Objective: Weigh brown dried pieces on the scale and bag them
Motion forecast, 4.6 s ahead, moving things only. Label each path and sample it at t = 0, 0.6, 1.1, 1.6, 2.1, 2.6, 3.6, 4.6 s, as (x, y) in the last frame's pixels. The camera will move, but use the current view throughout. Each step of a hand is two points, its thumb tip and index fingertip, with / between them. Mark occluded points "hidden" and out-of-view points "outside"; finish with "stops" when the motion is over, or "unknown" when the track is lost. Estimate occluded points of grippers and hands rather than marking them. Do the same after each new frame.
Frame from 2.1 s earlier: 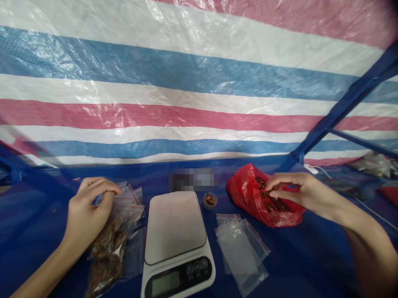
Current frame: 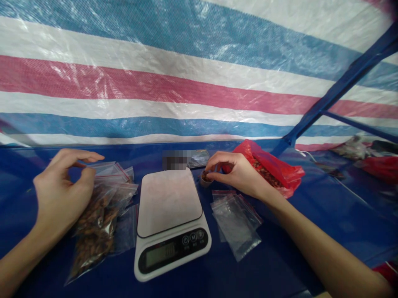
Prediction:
small clear plastic cup: (205, 179) (205, 179) (202, 181) (203, 183) (204, 188) (207, 194) (208, 198) (209, 197)
right hand: (207, 175)/(206, 174) (219, 161)/(207, 161) (204, 175)/(195, 168) (204, 176)/(192, 176) (205, 179)/(192, 181) (202, 187)/(195, 188) (202, 185)/(201, 186) (198, 180)/(189, 173)

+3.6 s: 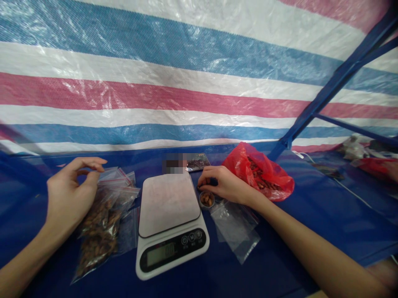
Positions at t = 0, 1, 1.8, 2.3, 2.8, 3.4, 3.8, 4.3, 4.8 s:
small clear plastic cup: (206, 199) (207, 199) (206, 200) (205, 197) (205, 197) (205, 197) (192, 183) (174, 197) (174, 197)
left hand: (98, 171)/(102, 169) (99, 171)/(104, 169) (99, 172)/(105, 168) (94, 171)/(103, 163) (93, 171)/(104, 163) (92, 171)/(102, 166) (91, 171)/(103, 165) (91, 172)/(104, 164) (87, 170)/(100, 166)
right hand: (200, 187)/(199, 188) (197, 183)/(188, 176) (208, 205)/(207, 200) (215, 244)/(224, 256) (215, 274)/(229, 282) (210, 203)/(202, 186) (193, 191)/(188, 164) (215, 206)/(208, 199) (226, 202)/(227, 210)

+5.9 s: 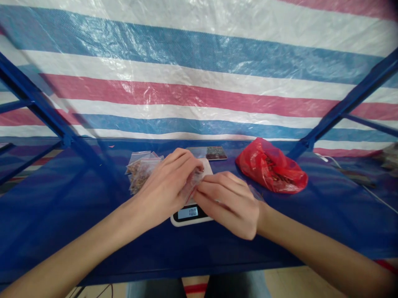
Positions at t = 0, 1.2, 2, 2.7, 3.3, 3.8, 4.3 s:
small clear plastic cup: hidden (198, 172) (204, 165) (239, 137) (224, 160) hidden hidden
clear zip bag: (196, 182) (180, 160) (192, 166) (179, 164) (176, 164) (191, 170) (211, 165)
left hand: (193, 176)/(205, 172) (178, 164)/(183, 160) (193, 170)/(196, 163) (195, 151)/(190, 151) (181, 146)/(176, 158) (197, 154)/(190, 164) (203, 151)/(200, 166)
right hand: (204, 201)/(188, 201) (196, 179)/(197, 167) (200, 172)/(204, 161) (250, 136)/(245, 123) (220, 155)/(225, 158) (220, 155)/(220, 159) (225, 153)/(225, 170)

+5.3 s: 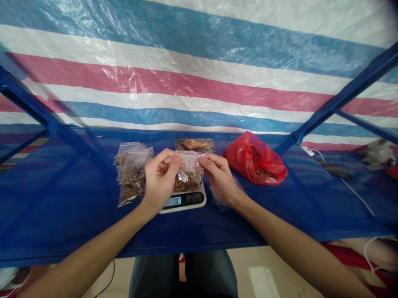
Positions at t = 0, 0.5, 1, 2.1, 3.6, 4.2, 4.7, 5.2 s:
clear zip bag: (188, 173) (191, 180) (192, 184) (120, 142) (144, 159) stops
pinch of brown dried pieces: hidden hidden hidden hidden (263, 137) (217, 150) stops
left hand: (181, 154)/(181, 166) (190, 160)/(189, 170) (194, 163)/(190, 174) (130, 124)/(123, 131) (143, 148)/(147, 147) stops
right hand: (198, 159)/(197, 169) (196, 161)/(194, 169) (196, 163)/(198, 172) (258, 159)/(256, 161) (260, 135)/(253, 134) (208, 152)/(207, 146) (210, 153)/(209, 146) (212, 153)/(211, 146)

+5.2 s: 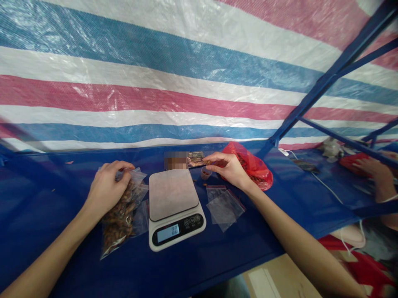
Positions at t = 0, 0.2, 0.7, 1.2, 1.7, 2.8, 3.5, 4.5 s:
red plastic bag of dried pieces: (249, 166) (249, 166) (249, 166) (249, 166) (249, 166) (249, 166) (238, 168) (240, 165)
pinch of brown dried pieces: (210, 164) (210, 164) (205, 173) (205, 173) hidden (206, 172) stops
right hand: (205, 168)/(204, 161) (207, 167)/(204, 161) (211, 175)/(202, 180) (208, 174)/(203, 176) (195, 179)/(193, 177) (250, 171)/(246, 172) (242, 173)/(235, 165) (244, 148)/(235, 150)

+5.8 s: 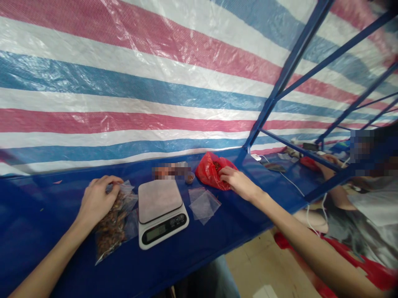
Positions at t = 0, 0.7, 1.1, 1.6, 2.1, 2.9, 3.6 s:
red plastic bag of dried pieces: (215, 171) (218, 171) (220, 169) (213, 168) (215, 168) (214, 169) (210, 163)
right hand: (222, 178)/(222, 182) (231, 176)/(226, 178) (225, 167)/(225, 165) (216, 164)/(211, 160) (215, 167)/(215, 162) (216, 164)/(213, 165) (190, 164)/(188, 165)

